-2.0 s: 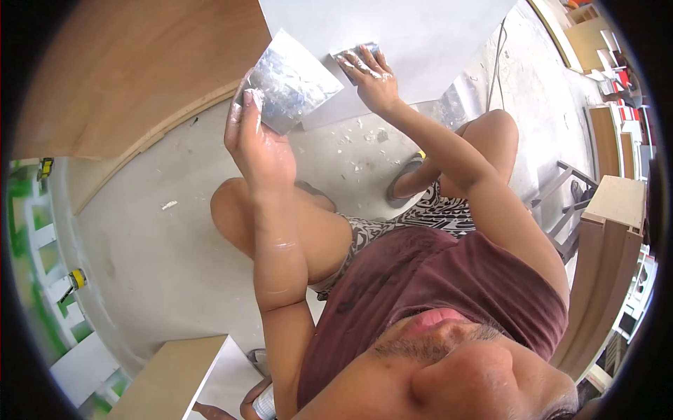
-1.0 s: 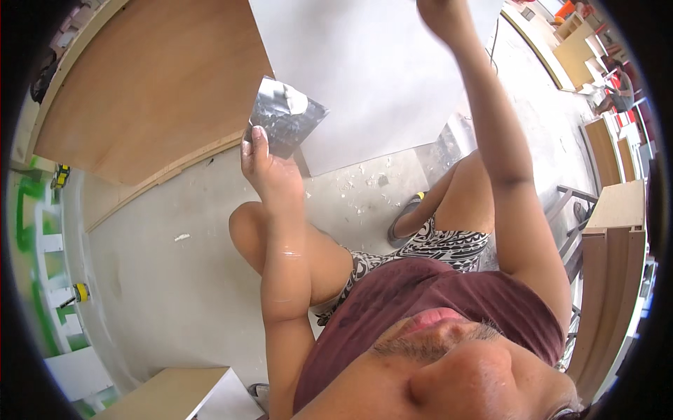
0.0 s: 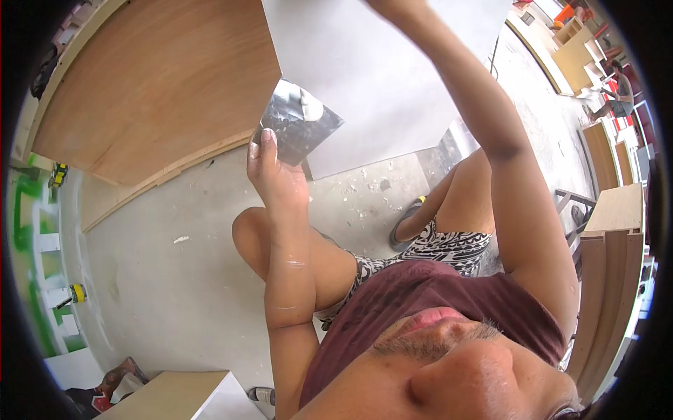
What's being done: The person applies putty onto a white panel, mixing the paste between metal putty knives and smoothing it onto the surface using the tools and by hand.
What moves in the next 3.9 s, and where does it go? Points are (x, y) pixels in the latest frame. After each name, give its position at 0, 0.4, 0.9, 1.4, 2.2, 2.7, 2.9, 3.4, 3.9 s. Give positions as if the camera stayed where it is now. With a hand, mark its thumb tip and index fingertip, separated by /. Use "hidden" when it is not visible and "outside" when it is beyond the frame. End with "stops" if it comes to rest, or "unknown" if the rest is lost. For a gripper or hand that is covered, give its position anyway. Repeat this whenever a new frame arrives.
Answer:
wide metal putty knife: (298, 120) (298, 118) (302, 106) (280, 112) (275, 70) (340, 51) (339, 48) (334, 44) (337, 122)
dark metal putty knife: hidden hidden (347, 10) (357, 34) (367, 62) (390, 39) (389, 55) (398, 48) (400, 35)
left hand: (266, 130)/(267, 117) (264, 130)/(263, 117) (268, 115)/(270, 100) (248, 124)/(250, 112) (240, 84)/(241, 73) (309, 54)/(312, 46) (305, 52)/(313, 46) (307, 44)/(314, 33) (310, 121)/(318, 107)
right hand: outside outside (360, 14)/(342, 1) outside (370, 72)/(355, 60) (387, 42)/(377, 28) (388, 54)/(373, 41) (393, 43)/(390, 29) (401, 39)/(394, 21)

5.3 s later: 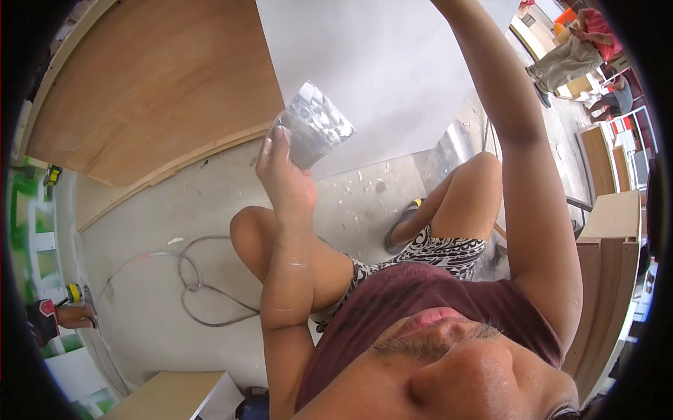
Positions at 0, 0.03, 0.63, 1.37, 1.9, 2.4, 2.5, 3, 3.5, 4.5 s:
wide metal putty knife: (312, 124) (312, 124) (306, 97) (314, 95) (312, 95) (309, 97) (306, 98) (309, 99) (325, 90) (364, 103)
dark metal putty knife: hidden hidden (359, 21) hidden hidden hidden hidden (384, 47) (400, 57) (401, 75)
left hand: (279, 128)/(286, 114) (277, 128)/(285, 113) (269, 101)/(279, 83) (276, 100)/(283, 85) (274, 99)/(282, 83) (269, 102)/(278, 87) (267, 103)/(275, 88) (266, 104)/(275, 87) (289, 95)/(293, 83) (348, 95)/(346, 79)
right hand: outside outside (353, 39)/(338, 24) unknown

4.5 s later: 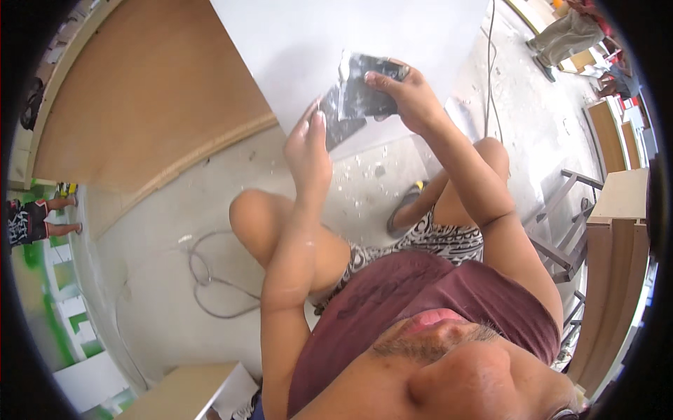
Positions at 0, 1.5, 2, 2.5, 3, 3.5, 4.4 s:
wide metal putty knife: (336, 119) (317, 109) (315, 112) (312, 113) (305, 114) (307, 114) (311, 113)
dark metal putty knife: (370, 85) hidden hidden (375, 28) hidden hidden hidden
left hand: (318, 114)/(318, 98) (287, 111)/(294, 98) (281, 113)/(288, 102) (280, 117)/(288, 104) (276, 118)/(283, 105) unknown

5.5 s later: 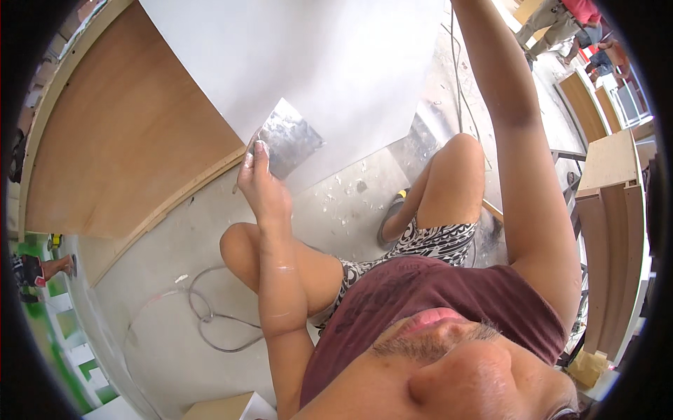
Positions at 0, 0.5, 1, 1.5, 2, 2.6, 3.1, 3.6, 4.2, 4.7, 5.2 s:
wide metal putty knife: (285, 138) (282, 143) (280, 148) (278, 144) (302, 121) (326, 134) (307, 135) (306, 145) (312, 139) (306, 145) (305, 139)
dark metal putty knife: hidden hidden hidden (364, 107) (340, 116) (351, 115) hidden hidden hidden hidden hidden
left hand: (258, 143)/(266, 132) (252, 150)/(259, 136) (244, 156)/(252, 140) (250, 149)/(256, 143) (278, 125)/(282, 118) (313, 133)/(312, 121) (279, 137)/(289, 128) (276, 145)/(284, 136) (282, 140)/(291, 132) (278, 148)/(285, 138) (277, 141)/(283, 132)
right hand: outside outside (368, 17)/(352, 10) (371, 117)/(357, 108) (336, 112)/(329, 99) (349, 101)/(343, 94) outside outside outside outside outside

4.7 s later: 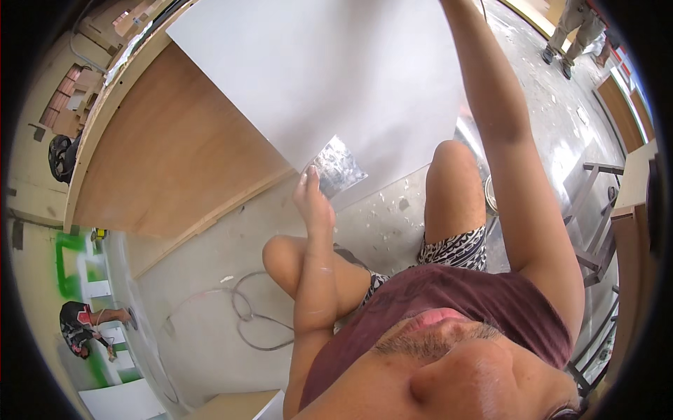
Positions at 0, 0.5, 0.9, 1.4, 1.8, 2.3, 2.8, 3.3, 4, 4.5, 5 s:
wide metal putty knife: (336, 167) (335, 162) (330, 166) (338, 169) (344, 166) (335, 167) (347, 167) (376, 178) (364, 181) (370, 195) (369, 194)
dark metal putty knife: hidden hidden hidden hidden (312, 11) (347, 77) (377, 148) (417, 175) hidden hidden hidden
left hand: (311, 169)/(318, 160) (309, 164)/(316, 155) (305, 168)/(313, 161) (310, 171)/(317, 164) (317, 167)/(322, 159) (311, 170)/(314, 163) (327, 173)/(327, 165) (354, 191)/(345, 173) (346, 185)/(352, 174) (345, 200)/(352, 190) (339, 199)/(347, 189)
right hand: outside (261, 7)/outside outside outside (327, 14)/(306, 2) outside (372, 157)/(362, 136) (417, 168)/(410, 160) outside (383, 3)/outside (394, 22)/(369, 7)

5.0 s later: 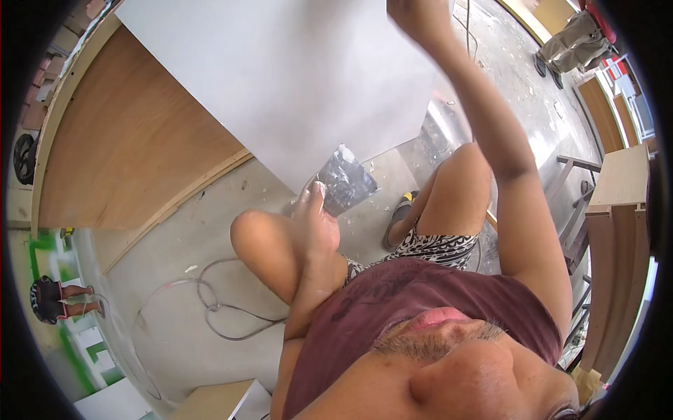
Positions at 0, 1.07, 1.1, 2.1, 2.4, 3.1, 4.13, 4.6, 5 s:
wide metal putty knife: (345, 180) (334, 185) (329, 185) (363, 194) (348, 193) (357, 190) (326, 143) (370, 140) (341, 145)
dark metal putty knife: hidden (375, 93) (370, 102) (431, 77) hidden hidden (366, 85) (412, 142) (445, 162)
left hand: (312, 185)/(320, 174) (306, 194)/(312, 182) (304, 194)/(309, 182) (344, 197)/(342, 182) (329, 193)/(331, 182) (333, 190)/(335, 181) (314, 148)/(318, 141) (362, 136)/(357, 127) (329, 148)/(329, 143)
right hand: outside (377, 107)/(361, 96) (375, 112)/(360, 100) (435, 69)/(429, 59) outside outside (364, 94)/(349, 70) (417, 158)/(408, 136) (453, 157)/(472, 134)

